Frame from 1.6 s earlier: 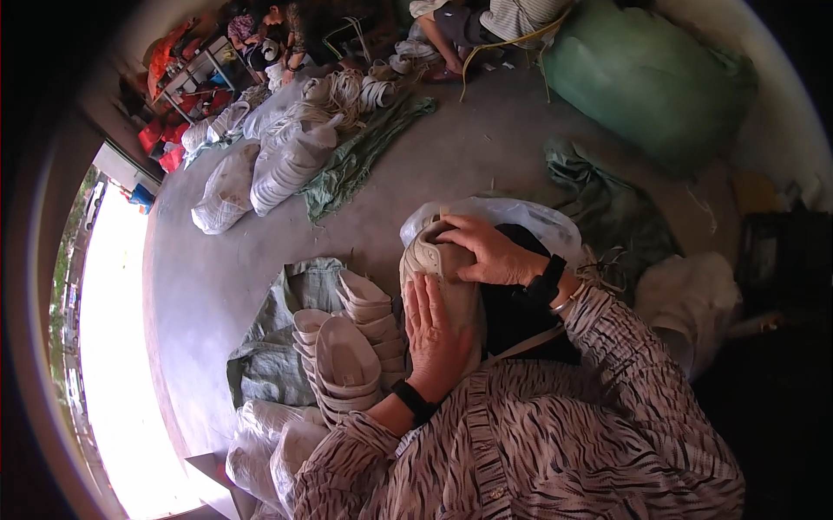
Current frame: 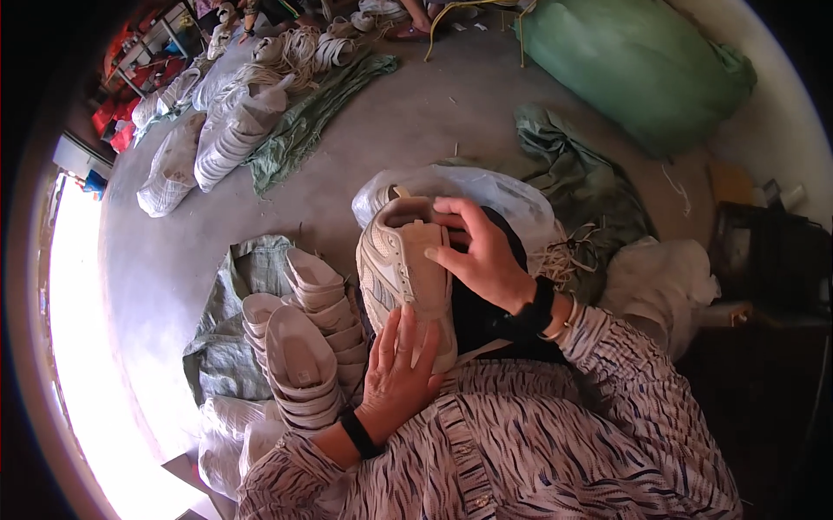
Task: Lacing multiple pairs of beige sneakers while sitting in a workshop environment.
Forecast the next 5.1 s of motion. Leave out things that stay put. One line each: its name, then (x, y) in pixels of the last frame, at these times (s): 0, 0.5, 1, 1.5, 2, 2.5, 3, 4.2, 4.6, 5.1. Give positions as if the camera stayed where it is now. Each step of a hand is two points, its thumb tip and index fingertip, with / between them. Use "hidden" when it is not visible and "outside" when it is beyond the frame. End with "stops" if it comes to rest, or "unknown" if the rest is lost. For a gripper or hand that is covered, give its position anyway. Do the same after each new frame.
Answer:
flat cream shoelace: hidden (476, 362) (538, 321) (519, 324) (543, 302) (468, 329) (483, 323) (531, 311) (427, 358) (432, 343)
left hand: (431, 377)/(429, 325) (429, 372)/(442, 357) (471, 381)/(478, 343) (414, 375)/(425, 383) (350, 383)/(358, 392) (472, 331)/(467, 321) (451, 339)/(446, 333) (195, 305)/(188, 295) (336, 348)/(322, 269) (409, 354)/(420, 330)
right hand: (433, 260)/(437, 220) (498, 362)/(493, 356) (482, 374)/(489, 367) (590, 289)/(598, 292) (700, 219)/(695, 229) (467, 308)/(444, 277) (504, 320)/(498, 305) (677, 246)/(673, 248) (461, 363)/(444, 365) (475, 375)/(461, 371)

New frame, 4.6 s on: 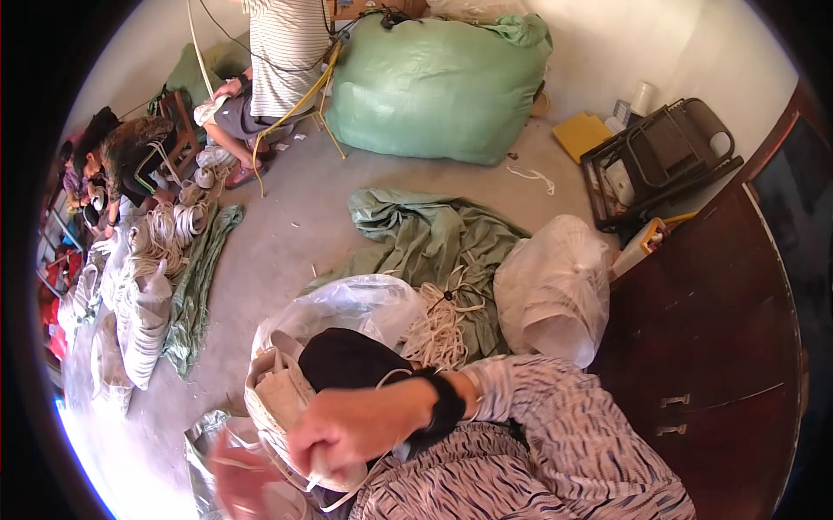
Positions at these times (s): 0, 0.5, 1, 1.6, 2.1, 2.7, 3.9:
flat cream shoelace: (316, 471) (317, 458) (515, 167) hidden hidden hidden hidden
flat cream shoelace: (409, 432) (409, 432) (409, 432) (419, 391) (390, 429) (400, 398) (408, 396)
left hand: (258, 484)/(231, 432) (305, 472)/(303, 452) (318, 476)/(308, 461) (354, 498)/(350, 494) (331, 493)/(340, 497) (325, 495)/(333, 496) (367, 482)/(366, 477)
right hand: (322, 468)/(310, 474) (362, 469)/(355, 469) (576, 158)/(577, 165) (397, 451)/(401, 443) (422, 386)/(418, 386) (462, 300)/(455, 292) (362, 484)/(338, 470)

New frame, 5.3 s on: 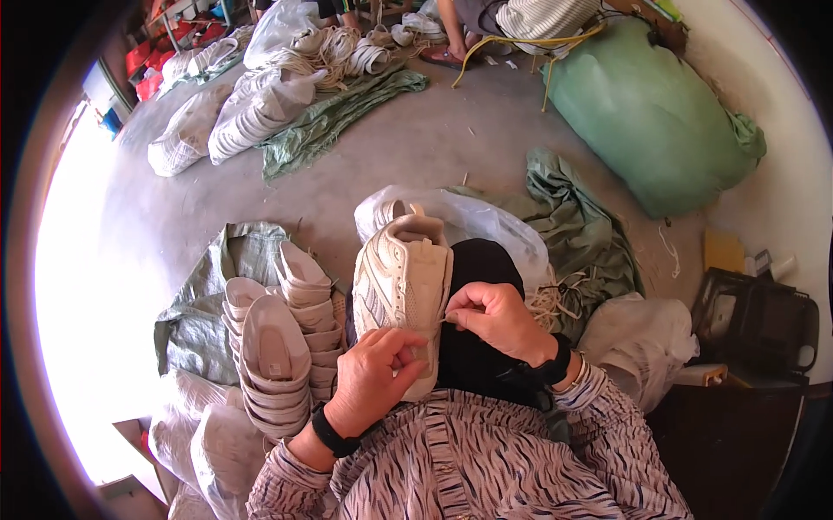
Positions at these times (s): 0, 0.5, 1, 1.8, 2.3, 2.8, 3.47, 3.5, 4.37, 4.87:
beige sneaker: (402, 302) (399, 302) (400, 301) (396, 298) (402, 294) (399, 293) (393, 298) (393, 298) (393, 298) (387, 288)
flat cream shoelace: (440, 321) (428, 325) (425, 321) (418, 324) (419, 322) (421, 323) (426, 325) (425, 323) (421, 317) (437, 335)
left hand: (417, 364)/(417, 343) (407, 335)/(393, 332) (407, 320)/(385, 321) (397, 336)/(393, 317) (393, 329)/(395, 324) (407, 347)/(402, 339) (82, 376)/(82, 364) (83, 388)/(81, 378) (116, 341)/(116, 336) (432, 301)/(422, 297)
right hand: (452, 312)/(447, 312) (441, 324)/(440, 320) (437, 321)/(438, 316) (429, 330)/(434, 324) (427, 326)/(426, 319) (432, 337)/(431, 328) (707, 276)/(703, 262) (714, 279)/(709, 265) (639, 282)/(635, 276) (443, 332)/(449, 326)

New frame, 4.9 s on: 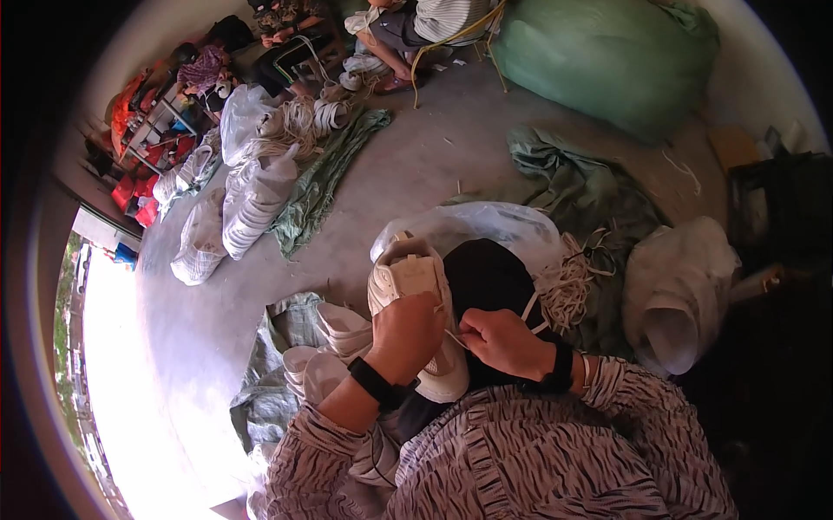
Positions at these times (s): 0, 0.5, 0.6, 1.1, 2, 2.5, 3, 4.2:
beige sneaker: (416, 312) (418, 303) (420, 307) (429, 300) (422, 315) (419, 320) (421, 324) (426, 319)
left hand: (439, 310)/(432, 309) (440, 331)/(433, 328) (445, 334)/(436, 331) (456, 325)/(442, 329) (436, 321)/(441, 319) (437, 321)/(432, 327) (439, 314)/(436, 314) (411, 349)/(412, 352)
right hand: (461, 334)/(465, 327) (454, 333)/(459, 337) (452, 331)/(456, 339) (454, 329)/(455, 338) (459, 333)/(449, 327) (453, 331)/(453, 322) (454, 324)/(458, 319) (491, 371)/(498, 372)

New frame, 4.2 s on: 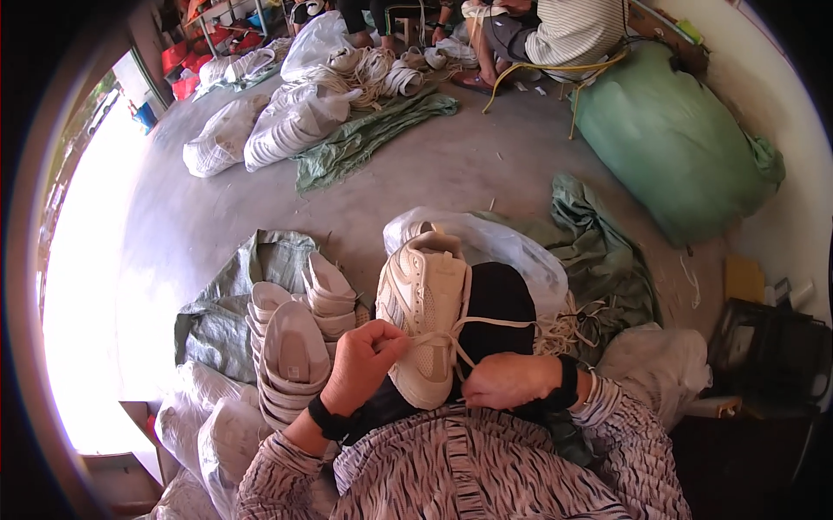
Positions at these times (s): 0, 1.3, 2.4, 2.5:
beige sneaker: (424, 318) (419, 319) (422, 337) (422, 337)
flat cream shoelace: (453, 337) (418, 341) (451, 320) (453, 318)
left hand: (402, 342)/(399, 345) (414, 334)/(405, 316) (456, 259)/(460, 243) (457, 255)/(463, 246)
right hand: (467, 392)/(470, 395) (419, 330)/(418, 328) (481, 208)/(487, 207) (481, 209)/(486, 208)

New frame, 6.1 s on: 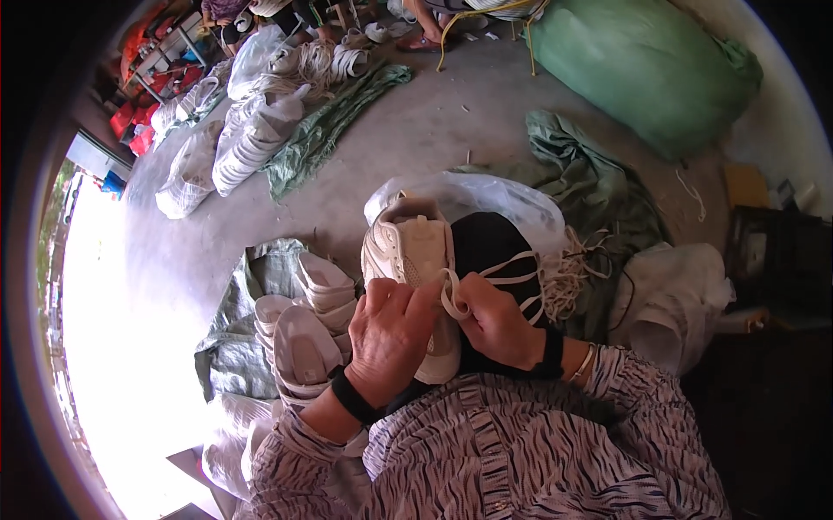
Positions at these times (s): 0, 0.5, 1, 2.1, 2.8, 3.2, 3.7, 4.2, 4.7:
beige sneaker: (413, 283) (412, 288) (414, 290) (410, 290) (408, 289) (406, 289) (410, 292) (411, 310) (403, 296)
flat cream shoelace: (452, 291) (451, 294) (423, 277) (430, 257) (420, 266) (441, 276) (443, 283) (403, 288) (443, 245)
left hand: (423, 315)/(435, 284) (430, 320)/(436, 304) (425, 332)/(438, 315) (399, 327)/(407, 315) (407, 316)/(405, 311) (407, 339)/(407, 332) (437, 357)/(450, 344) (429, 298)/(428, 275) (312, 249)/(336, 254)
right hand: (457, 313)/(463, 306) (455, 315)/(457, 308) (382, 245)/(402, 264) (430, 294)/(425, 282) (423, 289)/(437, 271) (431, 247)/(457, 258) (381, 232)/(416, 255) (396, 295)/(405, 260) (538, 242)/(556, 237)

